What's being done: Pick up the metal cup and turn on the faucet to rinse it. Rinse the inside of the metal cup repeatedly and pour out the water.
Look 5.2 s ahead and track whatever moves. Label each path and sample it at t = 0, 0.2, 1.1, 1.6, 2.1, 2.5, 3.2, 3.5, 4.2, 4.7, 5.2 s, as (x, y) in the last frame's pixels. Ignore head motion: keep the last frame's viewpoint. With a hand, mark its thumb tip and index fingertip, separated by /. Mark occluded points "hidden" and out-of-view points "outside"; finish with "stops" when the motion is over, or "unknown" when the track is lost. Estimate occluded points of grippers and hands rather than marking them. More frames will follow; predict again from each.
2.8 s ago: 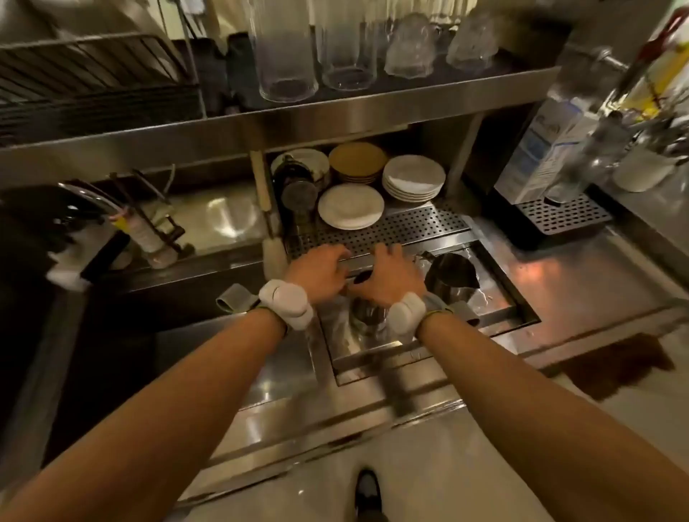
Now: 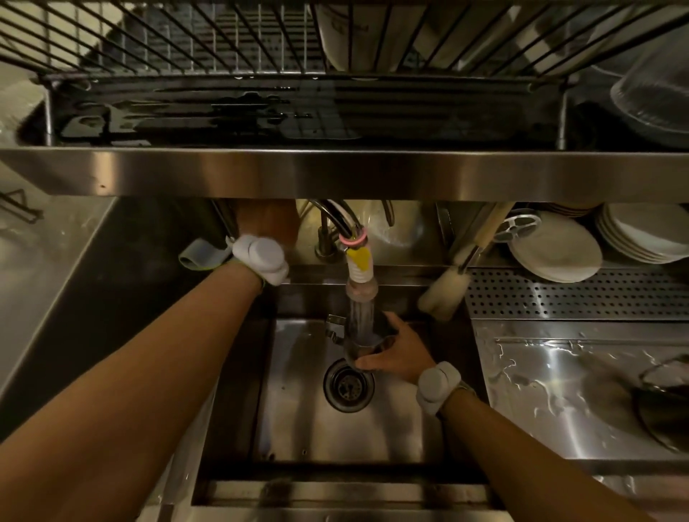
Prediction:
small metal cup with handle: (364, 338) (363, 332) (363, 334) (369, 350) (355, 349) (367, 352) (362, 338) (363, 347) (319, 347) (310, 338) (364, 341)
left hand: (327, 243)/(316, 271) (301, 286)/(309, 262) (307, 341)/(313, 339) (298, 346)/(307, 340) (294, 346)/(304, 340) (295, 343)/(306, 339) (301, 338)/(309, 331) (335, 333)/(332, 337) (316, 338)/(312, 334) (315, 339)/(311, 333) (333, 337)/(334, 346)
right hand: (357, 365)/(367, 316) (355, 357)/(366, 311) (357, 363)/(368, 318) (367, 374)/(367, 329) (355, 377)/(356, 333) (364, 376)/(364, 329) (360, 367)/(367, 321) (358, 374)/(363, 329) (368, 371)/(377, 332) (368, 370)/(377, 334) (349, 378)/(370, 326)

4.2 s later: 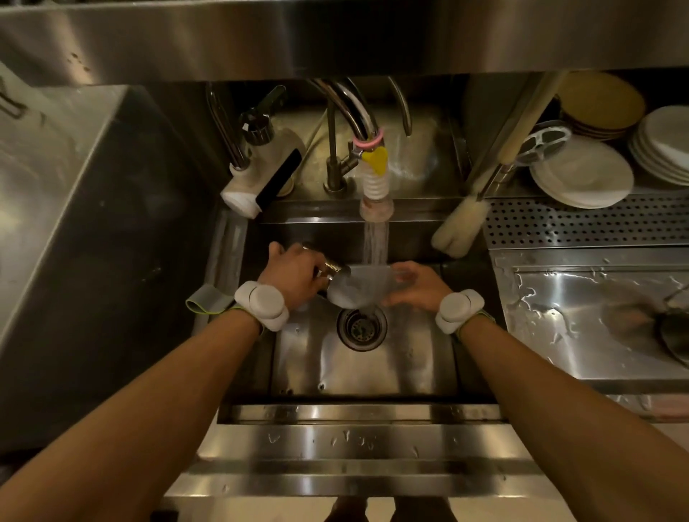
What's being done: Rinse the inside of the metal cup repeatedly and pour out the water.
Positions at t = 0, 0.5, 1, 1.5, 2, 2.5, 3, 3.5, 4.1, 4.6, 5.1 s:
small metal cup with handle: (332, 282) (321, 272) (377, 275) (369, 285) (389, 268) (374, 284) (369, 272) (385, 277) (358, 275) (329, 273) (319, 264)
left hand: (328, 272)/(324, 269) (326, 272)/(323, 268) (345, 271)/(347, 279) (320, 263)/(323, 266) (313, 269)/(318, 269) (326, 264)/(327, 265) (326, 262)/(327, 265) (324, 255)/(324, 268) (339, 273)/(339, 285) (324, 272)/(324, 273) (319, 275)/(318, 274)
right hand: (381, 305)/(390, 269) (381, 304)/(390, 270) (363, 311)/(382, 263) (361, 316)/(373, 278) (373, 300)/(389, 260) (363, 318)/(370, 276) (360, 308)/(372, 269) (376, 308)/(387, 270) (374, 315)/(391, 266) (385, 302)/(403, 263) (385, 296)/(402, 260)

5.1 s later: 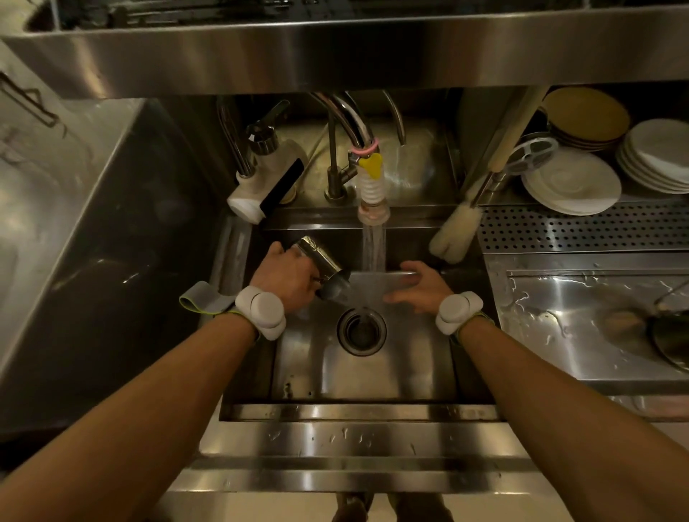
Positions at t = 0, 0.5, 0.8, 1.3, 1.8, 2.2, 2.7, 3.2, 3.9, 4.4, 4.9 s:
small metal cup with handle: (320, 267) (334, 273) (365, 275) (380, 274) (381, 281) (387, 274) (368, 280) (378, 267) (366, 272) (385, 280) (375, 275)
left hand: (320, 277)/(319, 277) (323, 268)/(323, 276) (338, 269)/(346, 279) (324, 253)/(325, 267) (321, 255)/(321, 269) (326, 258)/(324, 272) (322, 253)/(321, 268) (324, 254)/(323, 272) (325, 251)/(325, 271) (326, 246)/(328, 263) (348, 272)/(349, 288)
right hand: (383, 299)/(400, 264) (387, 303)/(396, 270) (366, 316)/(384, 268) (361, 304)/(380, 264) (373, 315)/(382, 272) (371, 308)/(386, 268) (366, 315)/(373, 279) (364, 298)/(382, 259) (358, 308)/(371, 269) (378, 315)/(385, 281) (366, 311)/(376, 266)

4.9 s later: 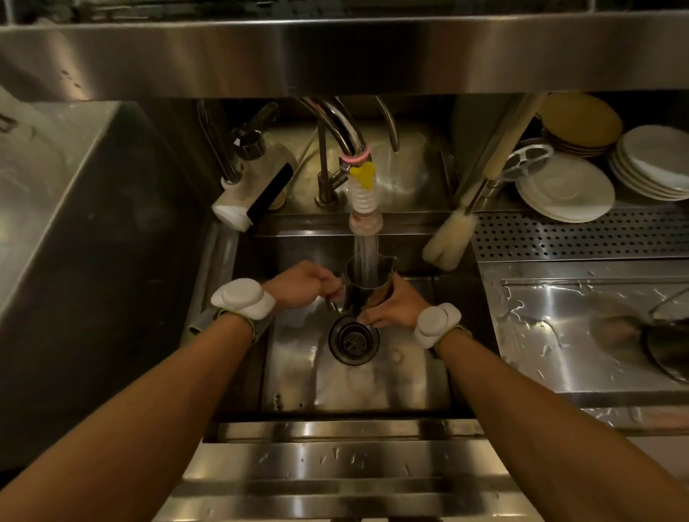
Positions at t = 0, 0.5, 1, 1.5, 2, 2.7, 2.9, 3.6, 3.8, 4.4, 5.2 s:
small metal cup with handle: (367, 285) (334, 311) (316, 296) (316, 286) (369, 280) (365, 280) (372, 288) (377, 278) (366, 297) (364, 282) (323, 294)
left hand: (339, 283)/(341, 300) (326, 305)/(318, 310) (317, 300)/(315, 297) (321, 294)/(317, 291) (337, 288)/(341, 294) (308, 278)/(311, 287) (308, 274)/(307, 283) (310, 278)/(316, 281) (300, 277)/(309, 273) (340, 283)/(338, 292) (326, 289)/(319, 281)
right hand: (358, 323)/(368, 275) (377, 334)/(384, 300) (380, 331)/(381, 304) (383, 331)/(385, 307) (348, 319)/(370, 275) (353, 313)/(369, 276) (364, 316)/(376, 278) (362, 310)/(380, 275) (365, 331)/(368, 288) (351, 321)/(366, 278) (389, 313)/(387, 290)

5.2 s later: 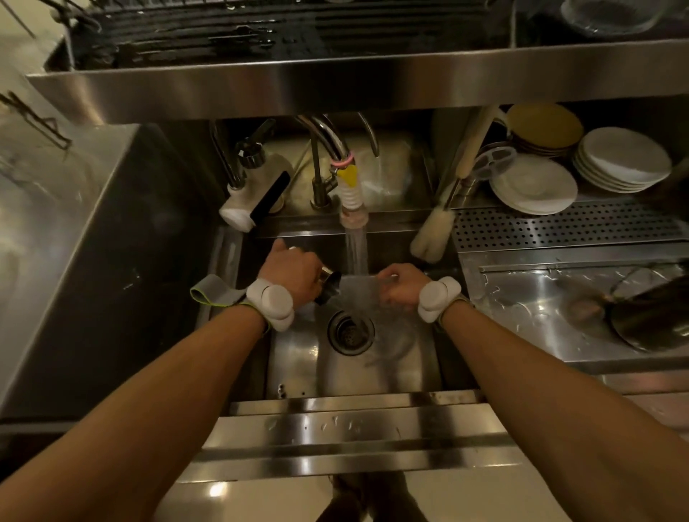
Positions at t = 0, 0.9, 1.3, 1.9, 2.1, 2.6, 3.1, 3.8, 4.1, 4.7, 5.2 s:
small metal cup with handle: (320, 282) (335, 275) (364, 274) (368, 275) (351, 281) (365, 266) (337, 269) (318, 250) (324, 252) (361, 285) (364, 285)
left hand: (322, 276)/(316, 271) (325, 271)/(321, 273) (338, 276)/(342, 274) (295, 261)/(303, 263) (293, 259)/(303, 261) (327, 246)/(325, 266) (333, 263)/(324, 272) (328, 268)/(324, 254) (333, 265)/(324, 258) (340, 254)/(345, 268) (340, 259)/(347, 267)
right hand: (380, 299)/(378, 279) (382, 302)/(380, 284) (354, 310)/(364, 269) (357, 304)/(361, 271) (353, 312)/(354, 279) (358, 299)/(371, 259) (388, 313)/(388, 282) (372, 298)/(379, 277) (374, 294)/(379, 276) (389, 255)/(376, 273) (383, 258)/(365, 270)

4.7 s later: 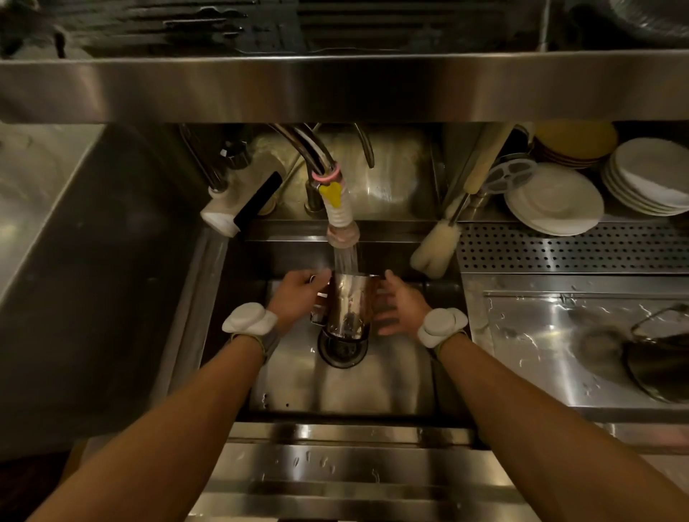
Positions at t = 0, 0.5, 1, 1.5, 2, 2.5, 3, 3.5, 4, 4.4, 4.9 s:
small metal cup with handle: (350, 306) (355, 303) (342, 288) (330, 280) (347, 281) (355, 292) (351, 278) (347, 296) (341, 283) (326, 283) (339, 282)
left hand: (329, 270)/(334, 286) (330, 275)/(336, 284) (312, 258)/(322, 267) (298, 254)/(313, 261) (307, 257)/(322, 265) (333, 255)/(341, 269) (333, 262)/(342, 262) (341, 282)/(335, 279) (337, 273)/(330, 272) (334, 280)/(336, 276) (326, 254)/(335, 275)
right hand: (385, 272)/(370, 289) (378, 274)/(358, 286) (370, 257)/(350, 270) (368, 255)/(347, 266) (379, 261)/(361, 270) (342, 285)/(353, 283) (370, 258)/(351, 269) (387, 262)/(356, 280) (389, 258)/(355, 277) (375, 260)/(346, 279) (379, 252)/(355, 264)

